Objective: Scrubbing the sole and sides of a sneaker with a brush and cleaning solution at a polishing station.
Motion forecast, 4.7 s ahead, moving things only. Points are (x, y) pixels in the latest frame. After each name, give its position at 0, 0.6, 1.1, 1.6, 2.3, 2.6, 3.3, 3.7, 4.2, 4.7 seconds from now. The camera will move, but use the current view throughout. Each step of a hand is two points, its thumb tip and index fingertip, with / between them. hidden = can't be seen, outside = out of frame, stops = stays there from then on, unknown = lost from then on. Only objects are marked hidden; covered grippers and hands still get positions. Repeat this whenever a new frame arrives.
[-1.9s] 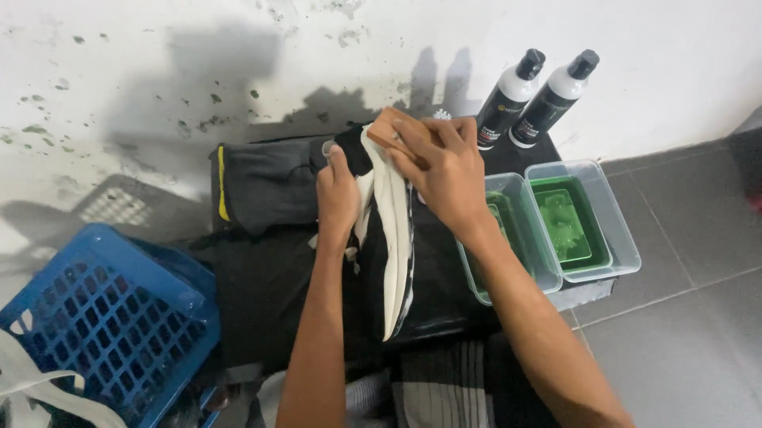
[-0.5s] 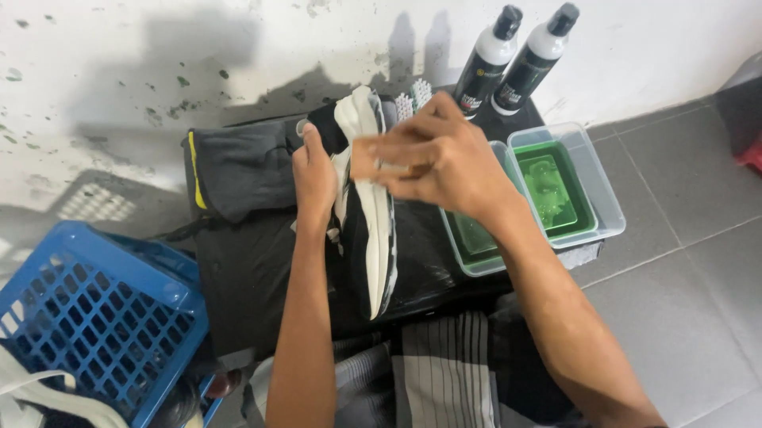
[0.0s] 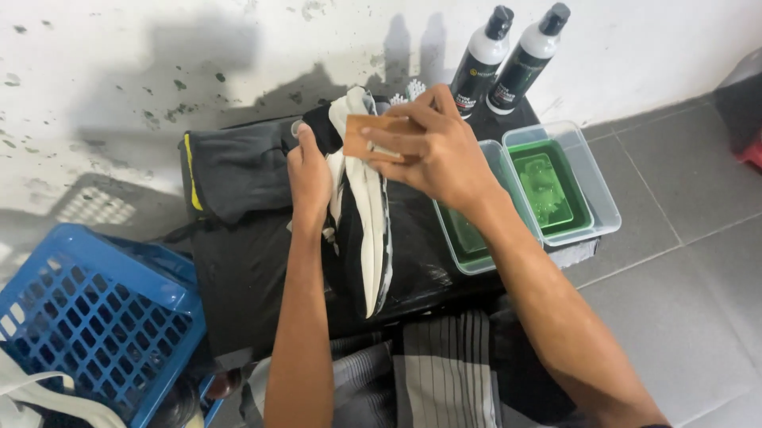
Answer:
wooden scrub brush: (383, 138) (384, 155) (385, 157) (388, 159) (385, 132) (379, 126) (387, 139) (385, 149) (388, 157) (383, 149)
right hand: (369, 155)/(365, 135) (375, 174)/(370, 151) (379, 179)/(373, 148) (388, 181)/(376, 149) (374, 160)/(367, 123) (366, 148)/(362, 115) (373, 159)/(366, 129) (374, 175)/(365, 138) (379, 181)/(369, 147) (375, 171)/(366, 139)

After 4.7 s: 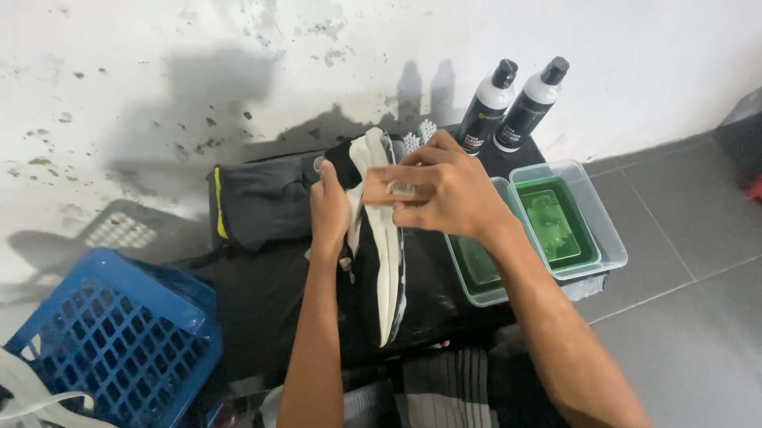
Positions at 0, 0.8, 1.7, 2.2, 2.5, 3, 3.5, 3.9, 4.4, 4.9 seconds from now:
wooden scrub brush: (400, 187) (401, 212) (386, 143) (374, 147) (381, 149) (379, 153) (375, 137) (394, 166) (401, 190) (405, 224)
right hand: (392, 206)/(385, 178) (395, 232)/(379, 201) (375, 160)/(376, 139) (367, 166)/(365, 139) (372, 168)/(365, 142) (371, 169)/(363, 149) (370, 157)/(365, 128) (387, 182)/(383, 161) (392, 210)/(386, 183) (400, 242)/(392, 223)

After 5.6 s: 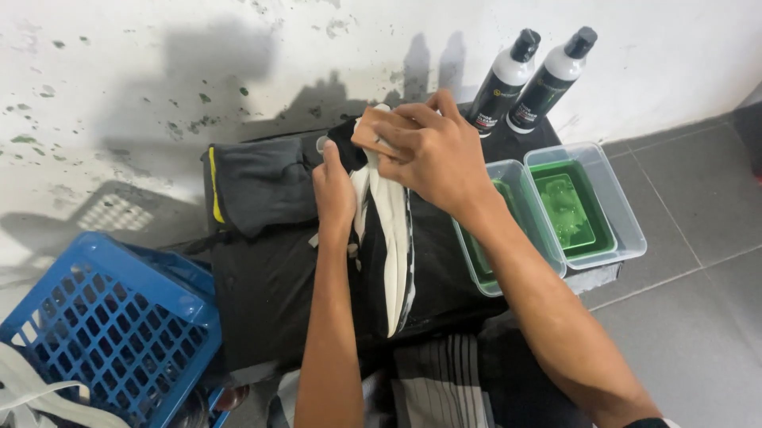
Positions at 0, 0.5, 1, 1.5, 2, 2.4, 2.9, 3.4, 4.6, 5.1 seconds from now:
wooden scrub brush: (388, 136) (392, 148) (408, 200) (407, 267) (403, 284) (406, 295) (406, 278) (411, 276) (394, 131) (388, 120)
left hand: (328, 145)/(352, 154) (329, 150)/(356, 159) (327, 151)/(352, 159) (331, 147)/(353, 182) (333, 148)/(351, 185) (333, 148)/(351, 186) (332, 148)/(350, 185) (331, 147)/(356, 179) (329, 146)/(353, 152) (325, 145)/(352, 152)
right hand: (382, 151)/(380, 133) (388, 159)/(382, 141) (404, 222)/(394, 200) (412, 297)/(382, 264) (420, 318)/(389, 292) (421, 321)/(388, 297) (420, 296)/(377, 274) (423, 293)/(402, 256) (388, 148)/(385, 119) (377, 140)/(383, 119)

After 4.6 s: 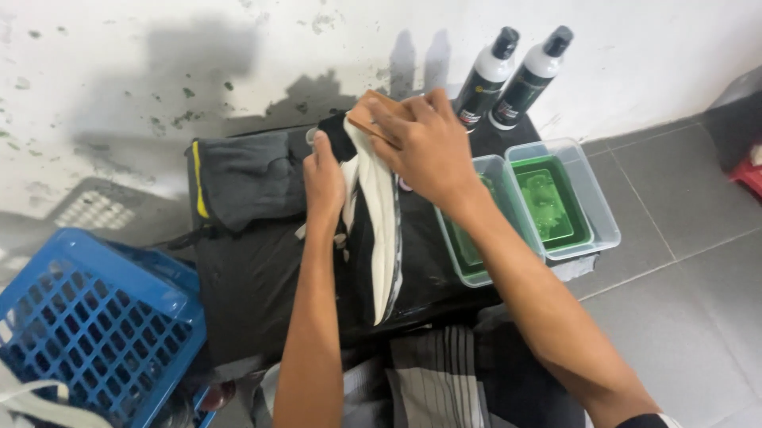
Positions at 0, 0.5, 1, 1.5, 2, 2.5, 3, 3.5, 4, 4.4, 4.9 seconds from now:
wooden scrub brush: (381, 120) (375, 110) (368, 96) (386, 136) (367, 94) (368, 118) (373, 112) (375, 117) (377, 112) (391, 130) (382, 132)
left hand: (317, 136)/(342, 144) (314, 135)/(340, 143) (316, 137)/(343, 166) (313, 135)/(336, 172) (316, 135)/(337, 173) (316, 136)/(337, 175) (318, 132)/(347, 144) stops
right hand: (375, 137)/(373, 109) (365, 130)/(371, 109) (359, 110)/(354, 85) (386, 156)/(373, 133) (356, 112)/(357, 92) (363, 135)/(364, 116) (360, 130)/(369, 114) (365, 143)/(366, 119) (368, 132)/(365, 108) (387, 159)/(372, 124) (379, 162)/(378, 77)

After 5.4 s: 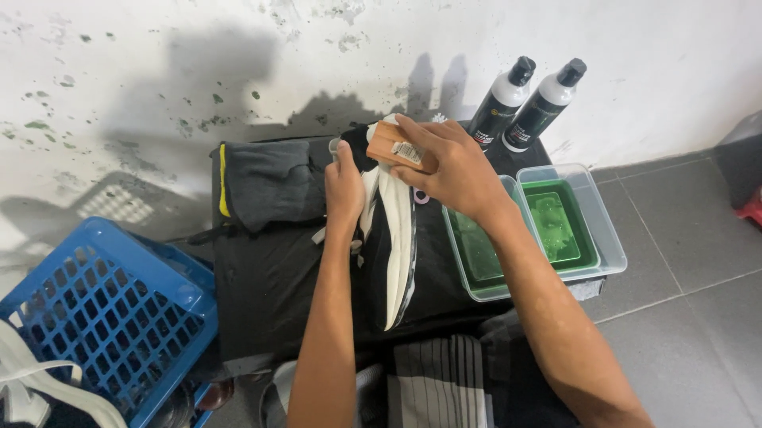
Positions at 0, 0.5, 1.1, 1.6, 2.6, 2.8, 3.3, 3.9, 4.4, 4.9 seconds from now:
right hand: (399, 175)/(399, 119) (395, 174)/(401, 122) (398, 179)/(404, 126) (396, 174)/(396, 123) (393, 168)/(411, 125) (396, 168)/(415, 127) (393, 174)/(405, 108) (394, 168)/(403, 121) (387, 166)/(390, 133) (394, 152)/(401, 132)

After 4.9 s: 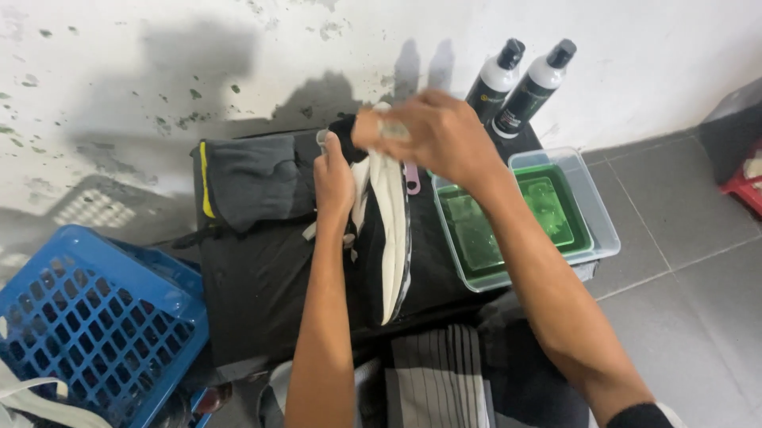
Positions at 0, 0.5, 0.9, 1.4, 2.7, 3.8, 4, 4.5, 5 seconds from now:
wooden scrub brush: (388, 131) (379, 99) (404, 183) (402, 193) (391, 114) (423, 215) (405, 152) (407, 189) (411, 286)
left hand: (327, 140)/(348, 145) (325, 136)/(346, 141) (328, 144)/(360, 164) (336, 166)/(326, 149) (330, 143)/(346, 184) stops
right hand: (380, 143)/(386, 121) (371, 118)/(384, 88) (403, 203)/(399, 168) (398, 218)/(400, 180) (378, 133)/(393, 103) (421, 241)/(416, 208) (392, 172)/(402, 143) (400, 210)/(404, 184) (409, 308)/(407, 278)

